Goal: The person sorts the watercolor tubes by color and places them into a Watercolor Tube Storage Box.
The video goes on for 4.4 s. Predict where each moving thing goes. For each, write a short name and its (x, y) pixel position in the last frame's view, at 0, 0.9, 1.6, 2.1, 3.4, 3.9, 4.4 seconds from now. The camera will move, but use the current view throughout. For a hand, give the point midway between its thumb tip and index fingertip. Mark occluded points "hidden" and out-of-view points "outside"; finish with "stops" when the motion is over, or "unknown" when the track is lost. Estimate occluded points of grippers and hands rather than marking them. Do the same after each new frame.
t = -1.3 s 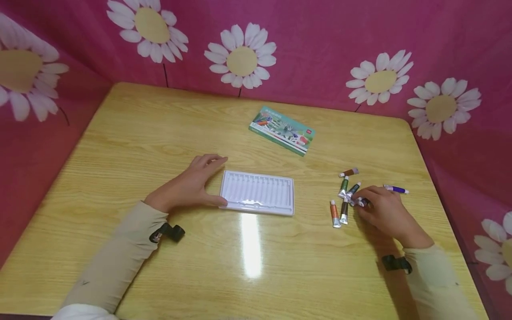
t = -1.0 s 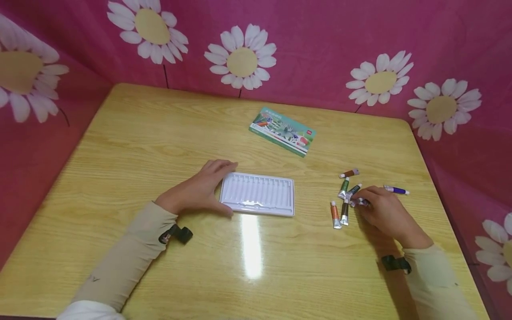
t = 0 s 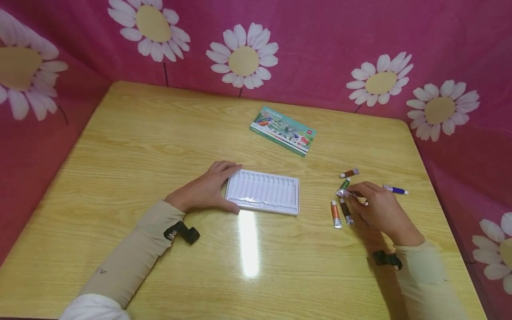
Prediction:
white paint tube: (358, 197) (321, 182) (282, 180) (265, 181) (245, 182) (244, 183) (248, 179)
right hand: (347, 194) (314, 181) (274, 180) (259, 181) (241, 182) (241, 184) (243, 178)

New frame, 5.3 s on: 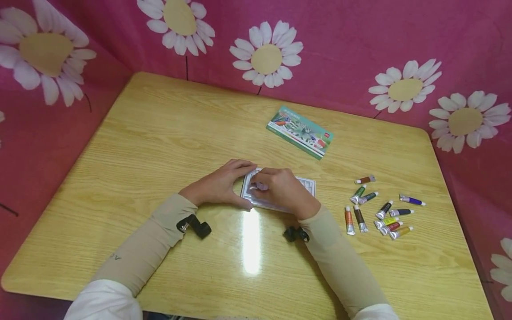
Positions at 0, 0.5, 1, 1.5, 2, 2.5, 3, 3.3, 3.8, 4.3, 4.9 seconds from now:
right hand: (254, 186) (251, 191) (251, 192) (255, 187) (256, 184) (255, 185) (256, 186) (256, 185) (257, 187) (267, 184) (299, 171)

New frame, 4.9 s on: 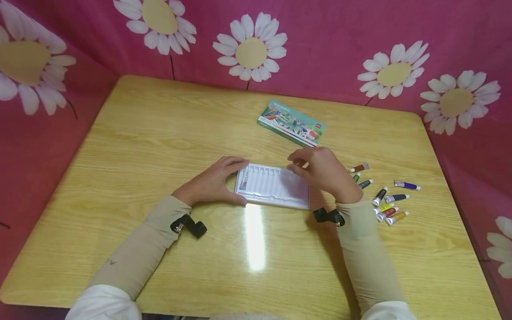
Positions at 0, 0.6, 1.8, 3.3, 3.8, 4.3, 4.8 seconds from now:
lemon yellow paint tube: (384, 207) hidden hidden hidden (362, 174) (358, 171) (353, 170)
right hand: (291, 165) (341, 174) (381, 200) (367, 182) (358, 175) (352, 170) (345, 171)

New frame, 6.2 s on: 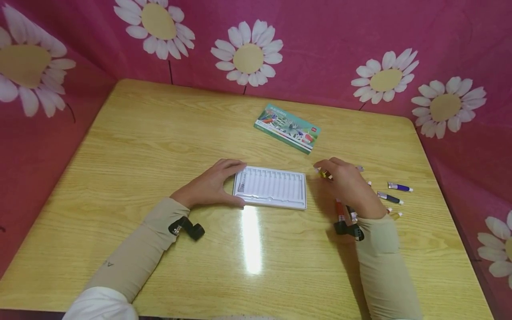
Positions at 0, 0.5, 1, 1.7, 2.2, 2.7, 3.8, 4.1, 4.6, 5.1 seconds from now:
lemon yellow paint tube: (325, 173) (309, 177) (296, 179) (281, 177) (270, 174) (257, 174) (249, 175) stops
right hand: (317, 174) (303, 176) (291, 179) (278, 176) (270, 171) (257, 171) (251, 173) stops

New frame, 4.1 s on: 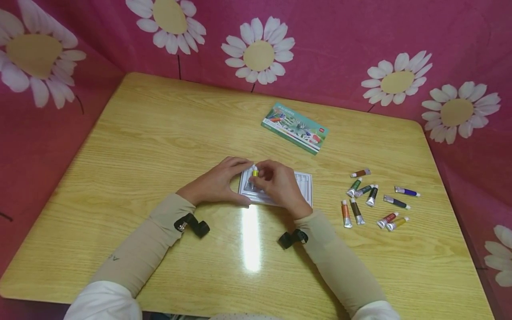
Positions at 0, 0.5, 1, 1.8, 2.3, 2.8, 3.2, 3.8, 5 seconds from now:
right hand: (257, 172) (256, 175) (256, 175) (255, 176) (259, 179) (258, 183) (270, 177) (311, 175) unknown

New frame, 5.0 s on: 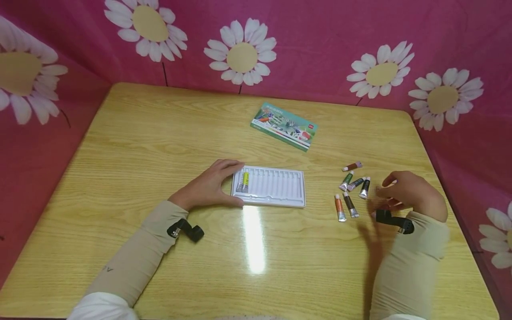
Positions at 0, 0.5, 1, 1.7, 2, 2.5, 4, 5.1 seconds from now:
ochre paint tube: (390, 213) (390, 213) (389, 214) (395, 197) (397, 189) (382, 176) (313, 170) (273, 173)

